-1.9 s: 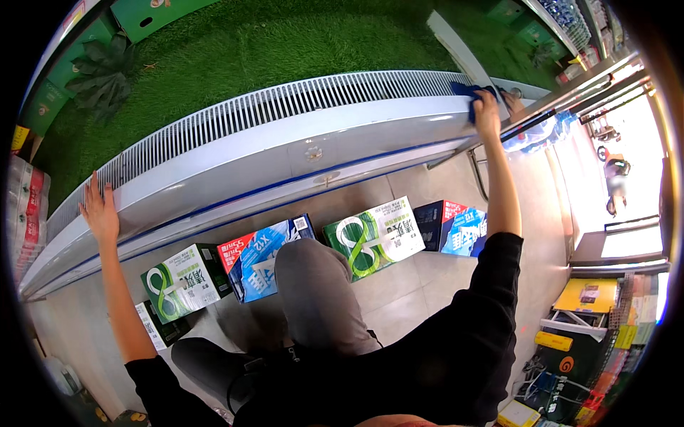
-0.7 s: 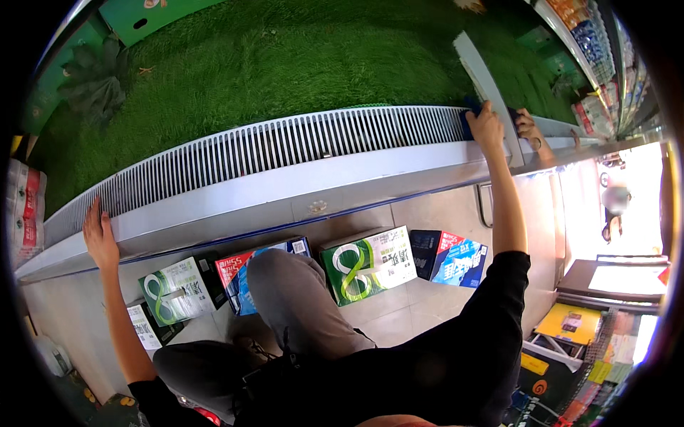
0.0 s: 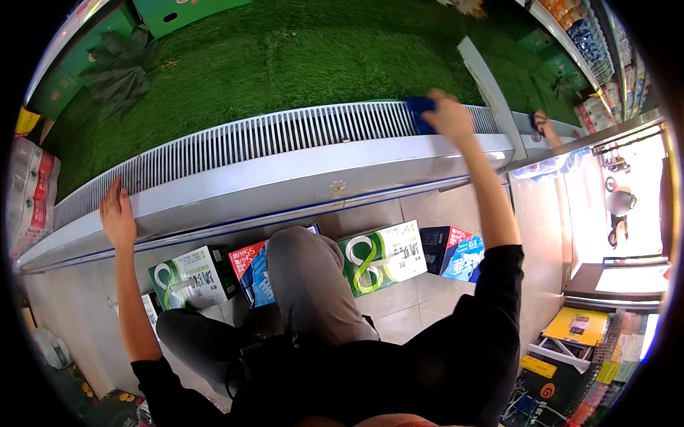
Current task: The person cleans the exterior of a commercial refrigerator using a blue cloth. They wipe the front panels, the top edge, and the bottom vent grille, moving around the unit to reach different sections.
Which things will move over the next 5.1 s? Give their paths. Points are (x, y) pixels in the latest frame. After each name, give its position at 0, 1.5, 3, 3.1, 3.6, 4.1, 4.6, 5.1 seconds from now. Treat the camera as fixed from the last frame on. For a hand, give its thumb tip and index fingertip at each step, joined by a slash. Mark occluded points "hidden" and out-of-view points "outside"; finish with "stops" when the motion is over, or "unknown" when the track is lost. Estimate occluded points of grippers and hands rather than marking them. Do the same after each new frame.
blue cloth: (421, 114) (362, 115) (404, 115) (382, 114) (161, 170) (193, 145) (108, 162) (94, 198)
left hand: (122, 192)/(117, 178) (134, 188)/(127, 176) (134, 188)/(129, 176) (133, 188)/(128, 176) (129, 188)/(118, 174) (102, 218)/(87, 206) (88, 222)/(79, 212) (89, 224)/(82, 214)
right hand: (425, 115)/(432, 94) (354, 106)/(367, 96) (397, 113)/(396, 101) (377, 111)/(377, 100) (161, 174)/(156, 164) (198, 153)/(192, 145) (112, 163)/(109, 159) (94, 198)/(93, 192)

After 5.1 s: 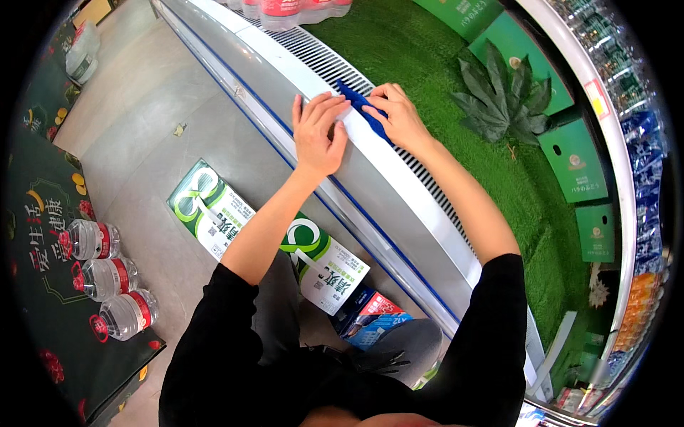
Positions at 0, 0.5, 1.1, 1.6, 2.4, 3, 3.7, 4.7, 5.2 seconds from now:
blue cloth: (363, 110) (304, 42) (313, 49) (300, 109) (371, 163) (513, 302) (489, 256) (530, 340) (537, 354)
left hand: (339, 123)/(347, 105) (338, 129)/(348, 111) (334, 124)/(311, 88) (331, 130)/(293, 96) (349, 98)/(340, 72) (387, 125)/(374, 114) (362, 110)/(358, 102) (343, 92)/(338, 85) (342, 87)/(339, 81)
right hand: (367, 112)/(367, 104) (298, 39)/(301, 31) (307, 44)/(307, 34) (311, 95)/(299, 92) (366, 168)/(377, 146) (517, 292)/(522, 288) (490, 263)/(496, 250) (535, 339)/(539, 340) (540, 354)/(546, 354)

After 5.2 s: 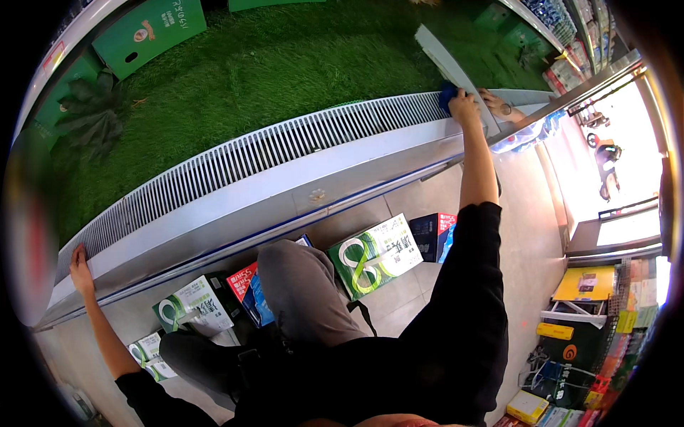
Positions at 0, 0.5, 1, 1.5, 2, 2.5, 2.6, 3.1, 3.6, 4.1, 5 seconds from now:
blue cloth: (448, 98) (470, 114) (348, 159) (477, 142) (337, 180) (244, 198) (232, 206) (131, 254) (157, 241) (66, 292) (109, 291)
left hand: (79, 250)/(79, 245) (76, 254)/(77, 248) (78, 249)/(78, 244) (79, 247)/(79, 244) (78, 245)/(76, 243) (79, 244)/(79, 243) (79, 242)/(80, 244) (101, 288)/(85, 283) (187, 242)/(161, 227) (58, 281)/(51, 288) (103, 290)/(105, 283)
right hand: (450, 94)/(457, 86) (472, 113)/(483, 109) (363, 163)/(369, 148) (480, 143)/(489, 143) (345, 192)/(347, 175) (262, 219)/(234, 210) (247, 230)/(218, 224) (151, 276)/(133, 274) (233, 183)/(230, 162) (243, 180)/(244, 161) (248, 175)/(252, 155)

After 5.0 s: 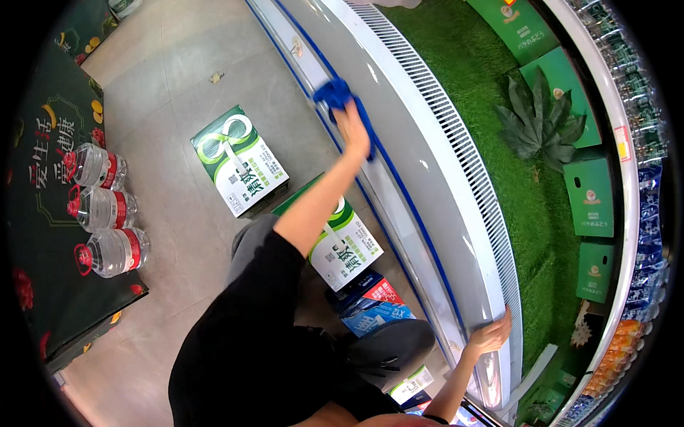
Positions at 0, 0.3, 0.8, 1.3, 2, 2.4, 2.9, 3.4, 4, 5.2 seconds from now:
blue cloth: (338, 105) (297, 68) (349, 180) (376, 177) (396, 255) (437, 323) (429, 323) (412, 328) (445, 343) (463, 385)
left hand: (345, 99)/(343, 94) (303, 63)/(297, 64) (343, 167)/(358, 176) (397, 195)/(376, 178) (404, 251)/(405, 255) (437, 301)/(442, 312) (424, 315)/(437, 317) (397, 300)/(391, 277) (432, 364)/(432, 346) (495, 317)/(510, 299)
right hand: (505, 319)/(509, 309) (505, 320)/(509, 310) (506, 316)/(510, 305) (506, 318)/(510, 308) (504, 313)/(509, 303) (501, 313)/(511, 306) (427, 341)/(435, 326) (441, 342)/(450, 337) (455, 347)/(446, 333) (471, 396)/(467, 394)

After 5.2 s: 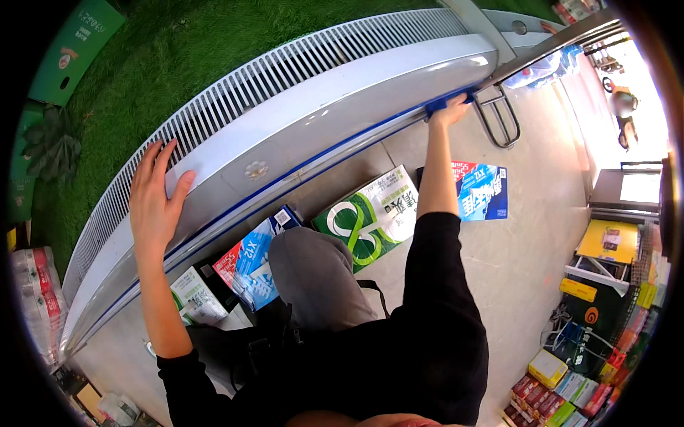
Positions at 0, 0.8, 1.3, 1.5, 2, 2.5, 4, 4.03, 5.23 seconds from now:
blue cloth: (445, 102) (432, 115) (444, 110) (420, 125) (359, 154) (342, 161) (323, 180) (330, 175) (279, 197)
left hand: (191, 170)/(172, 141) (186, 168)/(169, 141) (193, 165)/(174, 138) (189, 167)/(171, 141) (189, 165)/(173, 140) (194, 166)/(171, 142) (188, 180)/(158, 152) (180, 184)/(149, 157) (144, 222)/(119, 222)
right hand: (468, 95)/(465, 97) (438, 106)/(449, 108) (453, 111)/(463, 106) (429, 119)/(443, 117) (371, 147)/(380, 139) (345, 175)/(346, 155) (329, 179)/(323, 165) (338, 179)/(329, 163) (297, 203)/(280, 190)

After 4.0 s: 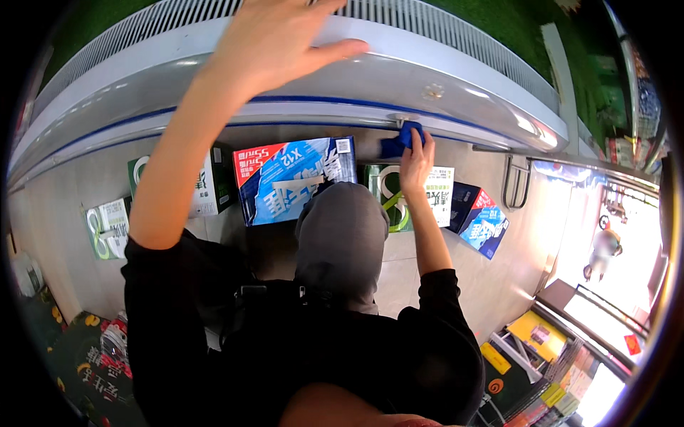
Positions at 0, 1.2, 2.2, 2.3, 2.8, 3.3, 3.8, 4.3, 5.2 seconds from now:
blue cloth: (402, 139) (346, 127) (402, 136) (433, 140) (477, 143) (487, 151) (516, 168) (481, 146) (519, 150)
left hand: (341, 41)/outside (246, 44)/(207, 24) (191, 39)/(180, 16) (188, 35)/(180, 12) (155, 31)/(153, 10) (135, 36)/(136, 17) (138, 36)/(136, 17) (127, 40)/(127, 18) (137, 38)/(136, 17)
right hand: (406, 147)/(410, 129) (357, 143)/(354, 122) (411, 147)/(410, 129) (439, 152)/(440, 134) (473, 147)/(486, 143) (497, 150)/(507, 151) (531, 172)/(530, 167) (493, 152)/(487, 145) (518, 147)/(527, 154)

